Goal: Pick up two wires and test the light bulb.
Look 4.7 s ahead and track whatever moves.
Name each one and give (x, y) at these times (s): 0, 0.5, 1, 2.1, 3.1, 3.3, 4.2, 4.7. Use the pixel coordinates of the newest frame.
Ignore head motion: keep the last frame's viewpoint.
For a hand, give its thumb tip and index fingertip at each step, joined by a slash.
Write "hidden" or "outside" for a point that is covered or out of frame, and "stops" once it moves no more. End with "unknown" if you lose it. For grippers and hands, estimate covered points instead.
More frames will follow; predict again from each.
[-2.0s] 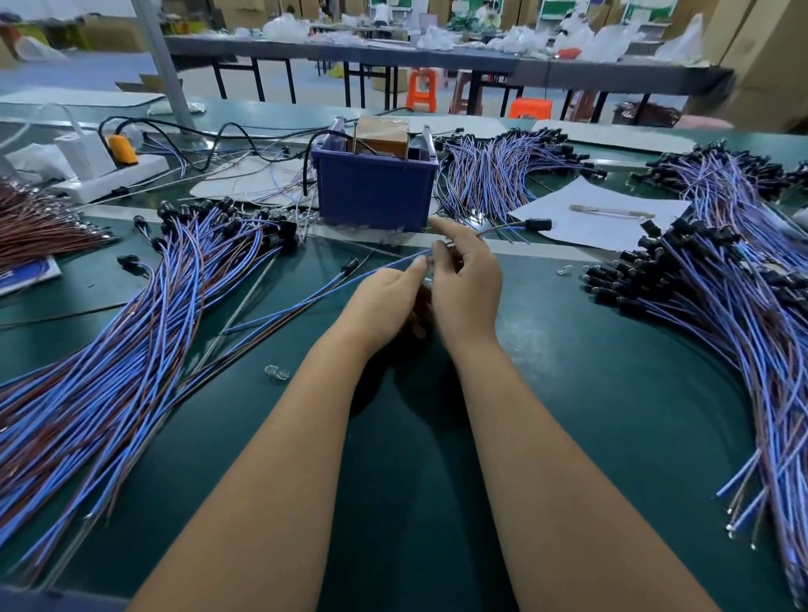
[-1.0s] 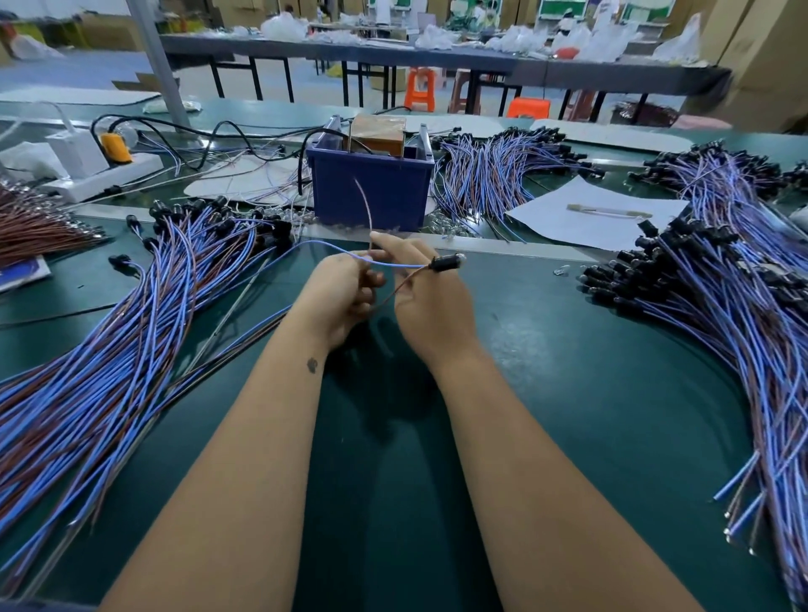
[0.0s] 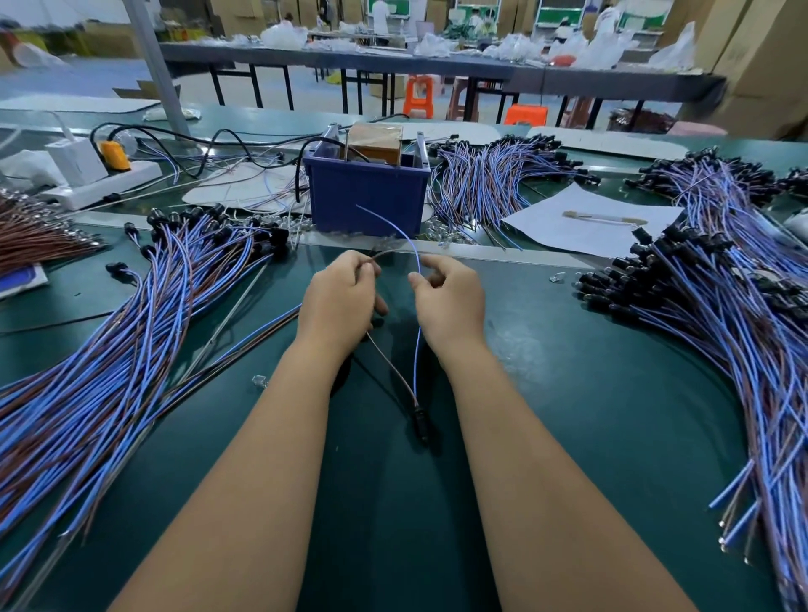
bulb socket with blue and brown wires: (415, 309) (409, 322) (411, 319) (411, 321) (410, 325) (409, 325) (409, 327) (386, 313)
left hand: (365, 264)/(380, 275) (294, 238)/(310, 239) (305, 237)/(324, 236) (326, 243)/(340, 243) (337, 250)/(351, 249) (340, 255)/(352, 250) (351, 262)/(364, 255) (375, 253)/(391, 254)
right hand: (413, 270)/(415, 255) (444, 260)/(439, 260) (423, 274)/(416, 273) (414, 275)/(409, 277) (411, 279)/(404, 281) (411, 278)/(403, 280) (411, 278)/(401, 276) (389, 271)/(383, 268)

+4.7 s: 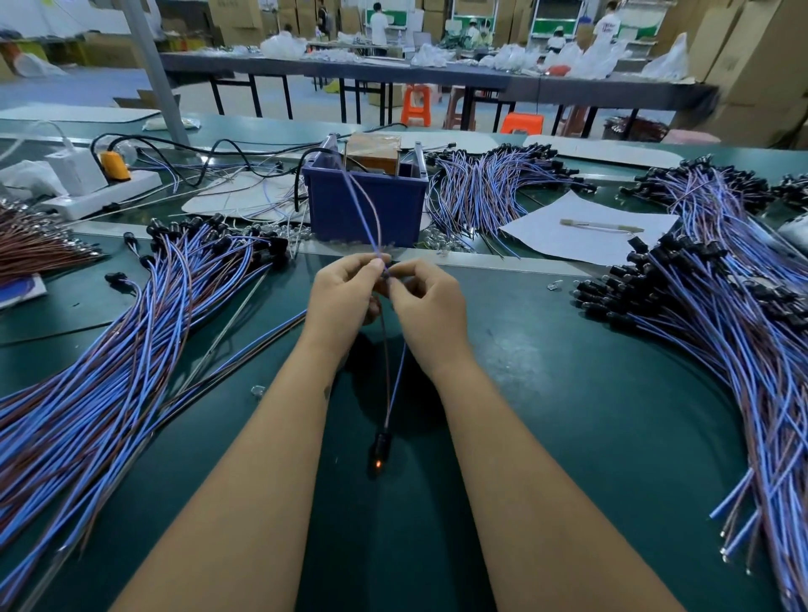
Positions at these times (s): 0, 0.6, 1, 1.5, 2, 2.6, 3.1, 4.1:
bulb socket with blue and brown wires: (385, 322) (370, 263) (410, 273) (569, 312) hidden hidden hidden hidden
bulb socket with blue and brown wires: (242, 353) (242, 353) (242, 353) (242, 353) (242, 353) (238, 362) (329, 296) (386, 323)
left hand: (374, 262)/(390, 263) (341, 254)/(347, 261) (355, 259)/(353, 258) (568, 314)/(569, 304) (641, 411)/(681, 418) (304, 305)/(293, 285) (389, 256)/(408, 247) (385, 276)/(391, 267)
right hand: (388, 280)/(383, 277) (374, 265)/(366, 249) (464, 247)/(438, 263) (619, 240)/(599, 263) (712, 302)/(707, 284) (396, 290)/(386, 274) (392, 284)/(377, 286) (377, 312)/(377, 305)

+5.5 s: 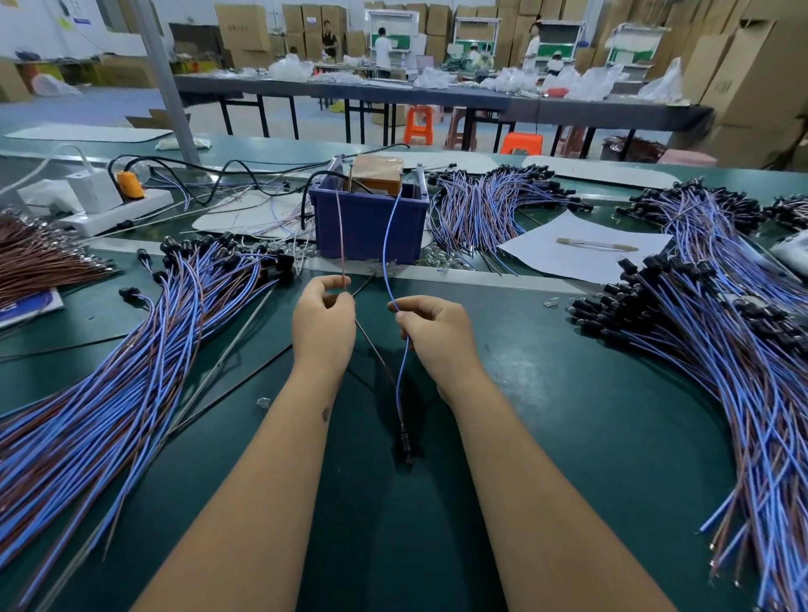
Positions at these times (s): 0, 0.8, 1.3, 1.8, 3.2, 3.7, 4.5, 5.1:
bulb socket with blue and brown wires: (399, 334) (399, 338) (399, 340) (399, 334) (441, 336) (667, 383) hidden hidden
left hand: (342, 298)/(351, 281) (350, 296)/(358, 279) (350, 295)/(356, 279) (364, 295)/(370, 283) (440, 356)/(446, 355) (627, 380)/(628, 376) (537, 379)/(559, 379) (310, 311)/(308, 292)
right hand: (401, 315)/(386, 308) (397, 317)/(382, 308) (395, 317)/(381, 309) (391, 318)/(377, 311) (457, 287)/(445, 312) (612, 281)/(597, 302) (568, 324)/(551, 285) (398, 326)/(387, 308)

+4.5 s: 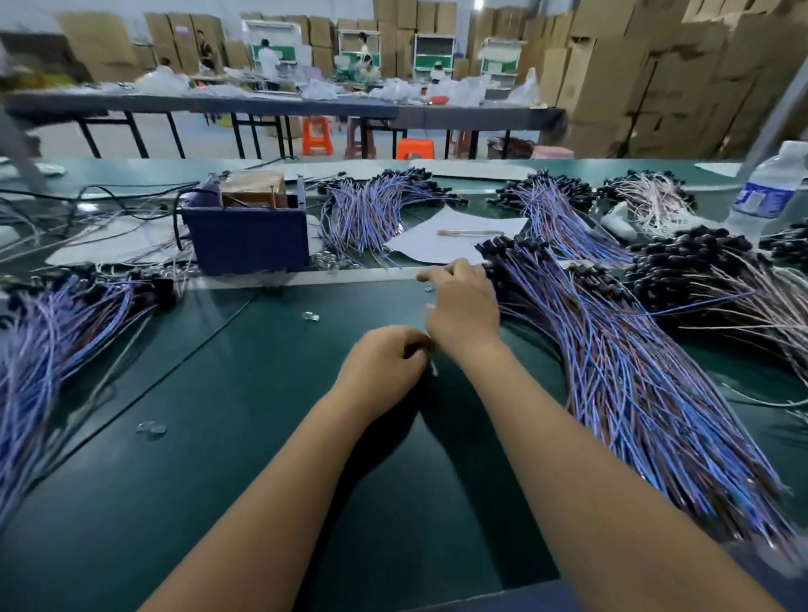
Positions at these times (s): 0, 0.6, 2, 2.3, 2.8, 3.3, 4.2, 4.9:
bulb socket with blue and brown wires: hidden hidden (143, 374) (148, 368) (228, 317) (282, 351) (293, 341) (242, 358)
left hand: (415, 353)/(434, 350) (194, 330)/(190, 311) (248, 331)/(252, 300) (223, 301)/(234, 291) (196, 290)/(217, 293) (296, 329)/(303, 348) (294, 324)/(292, 321) (223, 307)/(233, 292)
right hand: (438, 302)/(421, 271) (289, 330)/(276, 314) (273, 334)/(267, 303) (276, 328)/(277, 321) (277, 346)/(280, 348) (284, 305)/(274, 317) (288, 303)/(283, 307) (327, 290)/(316, 286)

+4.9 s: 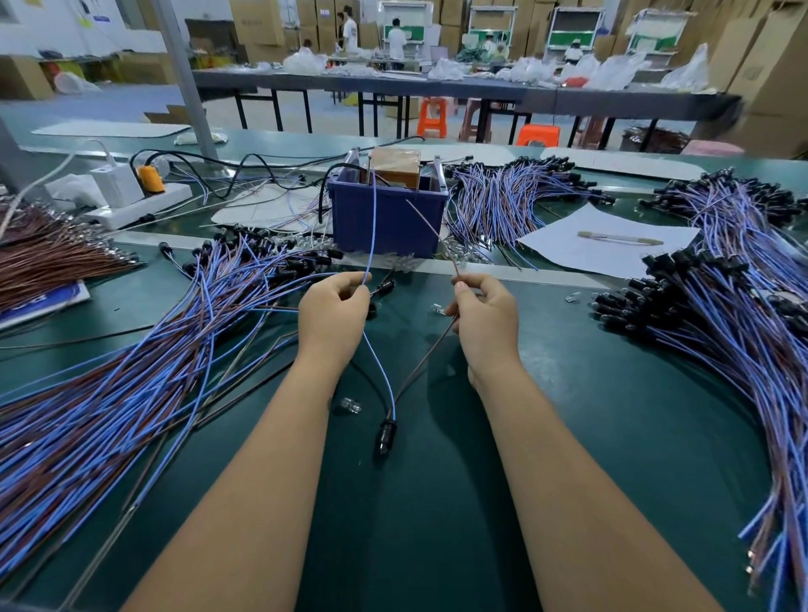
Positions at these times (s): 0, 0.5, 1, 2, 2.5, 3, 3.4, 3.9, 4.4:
bulb socket with blue and brown wires: (369, 341) (368, 337) (366, 336) (377, 338) (391, 331) (413, 275) (502, 333) outside hidden
left hand: (359, 286)/(368, 272) (356, 286)/(366, 272) (349, 288)/(353, 273) (369, 288)/(376, 276) (388, 280)/(393, 285) (351, 259)/(353, 267) (463, 329)/(477, 332) (807, 451)/outside (473, 306)/(489, 300)
right hand: (463, 285)/(452, 279) (455, 289)/(449, 267) (450, 291)/(441, 267) (435, 288)/(428, 261) (402, 308)/(390, 295) (443, 269)/(427, 263) (532, 267)/(510, 294) (769, 294)/(771, 297) (591, 293)/(593, 268)

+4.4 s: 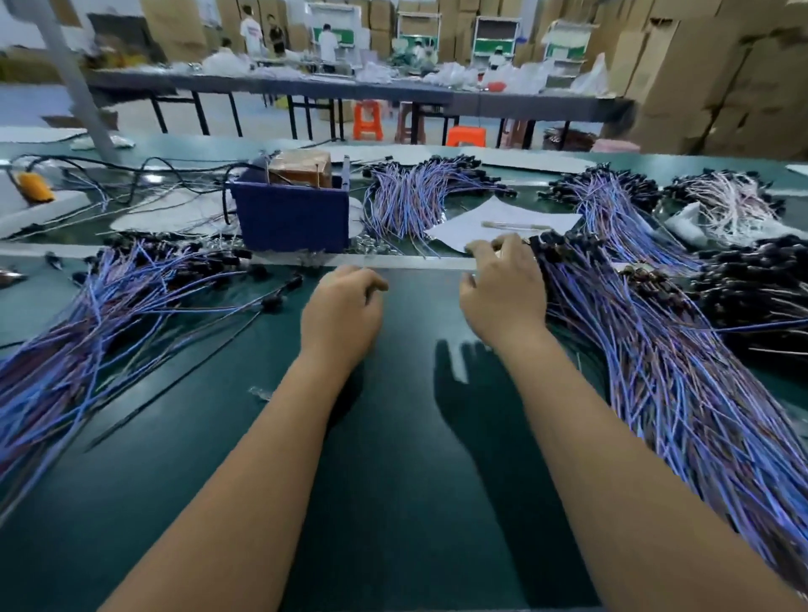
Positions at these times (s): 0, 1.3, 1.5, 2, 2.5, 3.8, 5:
bulb socket with blue and brown wires: (177, 343) (267, 305) (318, 295) (351, 283) (331, 317) (292, 323) (290, 334)
left hand: (369, 291)/(384, 285) (351, 286)/(359, 278) (363, 289)/(360, 278) (348, 357)/(382, 318) (316, 277)/(329, 276) (280, 287)/(292, 266) (276, 287)/(290, 255)
right hand: (470, 272)/(474, 250) (347, 266)/(317, 274) (344, 271)/(320, 276) (349, 275)/(339, 272) (318, 286)/(313, 284) (358, 267)/(353, 262) (356, 277)/(349, 255)

